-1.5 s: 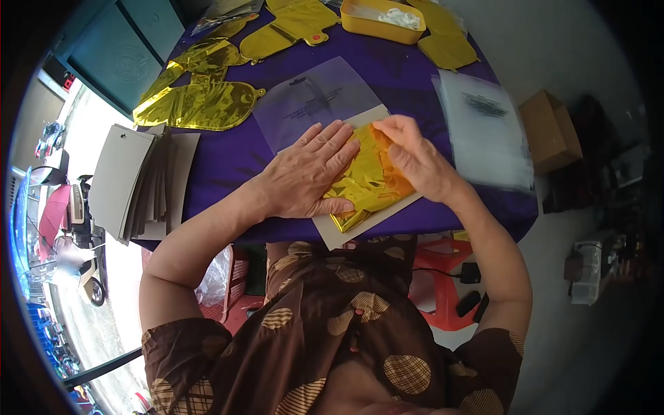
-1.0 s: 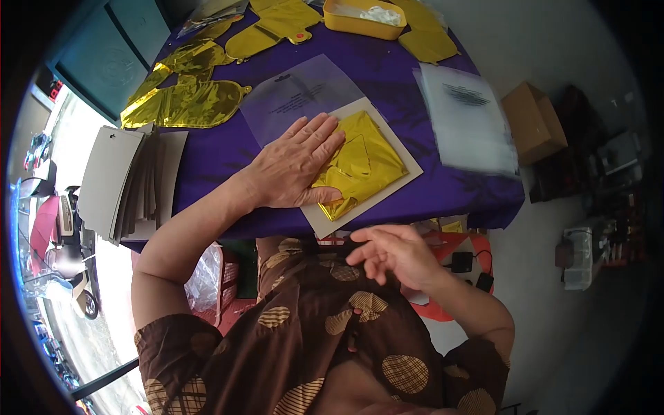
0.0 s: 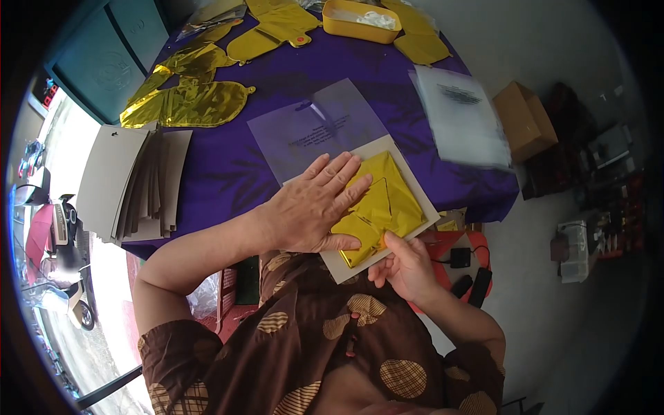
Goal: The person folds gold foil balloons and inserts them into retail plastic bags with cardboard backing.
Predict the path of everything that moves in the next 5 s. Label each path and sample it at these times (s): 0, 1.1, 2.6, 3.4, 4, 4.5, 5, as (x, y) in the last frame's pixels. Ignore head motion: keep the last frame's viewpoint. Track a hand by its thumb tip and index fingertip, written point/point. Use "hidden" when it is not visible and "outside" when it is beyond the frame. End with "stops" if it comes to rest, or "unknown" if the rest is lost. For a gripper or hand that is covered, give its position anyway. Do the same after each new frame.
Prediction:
folded gold foil balloon: (371, 207) (363, 214) (329, 265) (328, 268) (332, 198) (330, 184) (331, 183)
cardboard backing card: (363, 207) (354, 212) (329, 255) (329, 255) (329, 192) (328, 179) (328, 178)
clear plastic retail bag: (320, 140) (333, 182) (329, 239) (328, 251) (332, 196) (331, 182) (329, 181)
left hand: (357, 246)/(364, 172) (364, 242)/(373, 178) (293, 262)/(301, 252) (291, 282)/(300, 273) (298, 208)/(313, 205) (309, 234)/(306, 206) (339, 242)/(351, 206)
right hand: (390, 233)/(373, 234) (384, 238)/(365, 238) (387, 226)/(367, 227) (375, 274)/(365, 267) (391, 228)/(357, 242) (355, 231)/(332, 235) (343, 230)/(326, 248)

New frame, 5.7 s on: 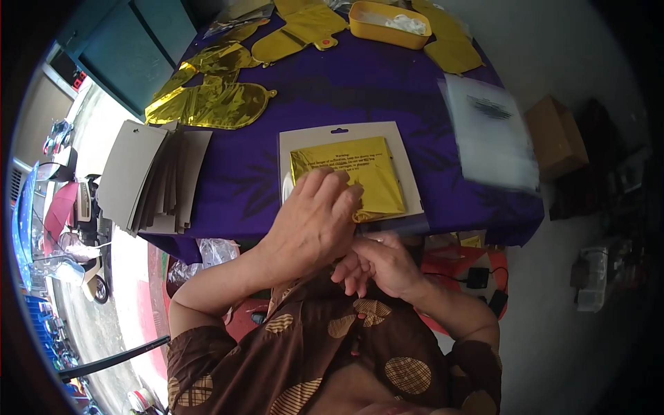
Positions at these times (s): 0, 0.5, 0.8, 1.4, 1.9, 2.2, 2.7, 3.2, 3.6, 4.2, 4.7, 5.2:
folded gold foil balloon: (350, 179) (358, 145) (358, 145) (354, 148) stops
cardboard backing card: (348, 173) (355, 141) stops
clear plastic retail bag: (350, 177) (356, 145) (353, 146) stops
thin translucent plastic straw: hidden hidden hidden hidden hidden hidden hidden outside (425, 123) (417, 197) (410, 185) (408, 180)
left hand: (342, 221)/(358, 191) (344, 183)/(342, 164) (349, 172)/(342, 148) (346, 155)/(340, 130) (345, 159)/(337, 134) (346, 162)/(338, 138) (345, 163)/(339, 140) (351, 173)/(353, 132) (364, 185)/(368, 129) (394, 172)/(391, 115) (373, 189)/(386, 145) (366, 185)/(379, 159)
right hand: (355, 235)/(337, 256) (365, 196)/(346, 222) (413, 158)/(402, 171) (367, 9)/(364, 12) (362, 16)/(366, 16) (364, 19)/(368, 17) (364, 14)/(369, 17) (386, 8)/(386, 14) (449, 134)/(449, 136) (428, 216)/(439, 220) (417, 203)/(429, 209) (417, 203)/(423, 205)

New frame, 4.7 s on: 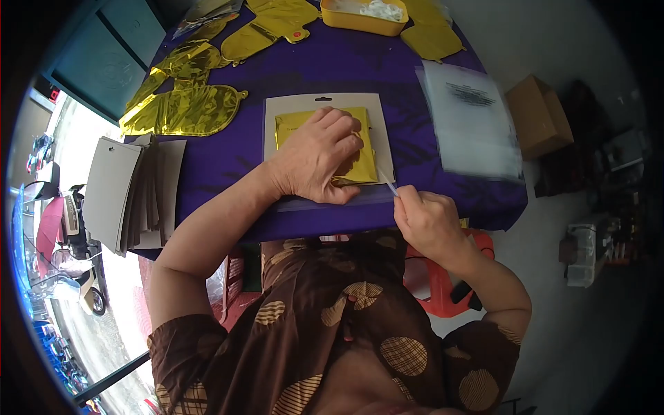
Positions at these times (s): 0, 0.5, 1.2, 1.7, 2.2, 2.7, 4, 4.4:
left hand: (350, 189)/(361, 144) (343, 185)/(355, 159) (343, 179)/(362, 156) (344, 179)/(366, 156) (344, 184)/(355, 158) (343, 179)/(354, 158) unknown
right hand: (396, 201)/(408, 207) (396, 200)/(402, 202) (399, 191)/(405, 195) (397, 193)/(402, 195) (397, 188)/(406, 195) (397, 191)/(402, 198) (394, 192)/(399, 197) (393, 189)/(398, 194)

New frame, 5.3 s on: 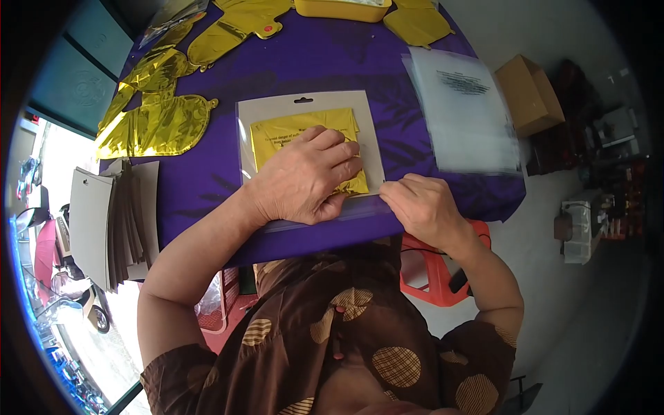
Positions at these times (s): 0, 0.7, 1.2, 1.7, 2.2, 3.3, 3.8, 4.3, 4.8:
folded gold foil balloon: (308, 155) (308, 157) (306, 158) (305, 158) (308, 162) (350, 262) (327, 237) (328, 279) (333, 276)
cardboard backing card: (310, 146) (310, 149) (307, 151) (307, 151) (309, 155) (338, 263) (318, 245) (317, 286) (323, 281)
clear plastic retail bag: (310, 155) (310, 158) (308, 159) (308, 158) (311, 165) (342, 256) (321, 235) (320, 274) (326, 272)
left hand: (333, 194)/(358, 164) (333, 195)/(355, 166) (335, 198)/(352, 166) (336, 200)/(351, 166) (344, 193)/(352, 170) (339, 239)/(349, 214) (301, 235)/(312, 192) (318, 253)/(325, 177) (311, 256)/(325, 188)
right hand: (387, 195)/(397, 200) (381, 208)/(399, 223) (375, 201)/(392, 205) (377, 190)/(394, 197) (354, 271)/(367, 269) (395, 264)/(406, 265) (383, 202)/(385, 171) (328, 201)/(330, 203) (386, 142)/(388, 140)

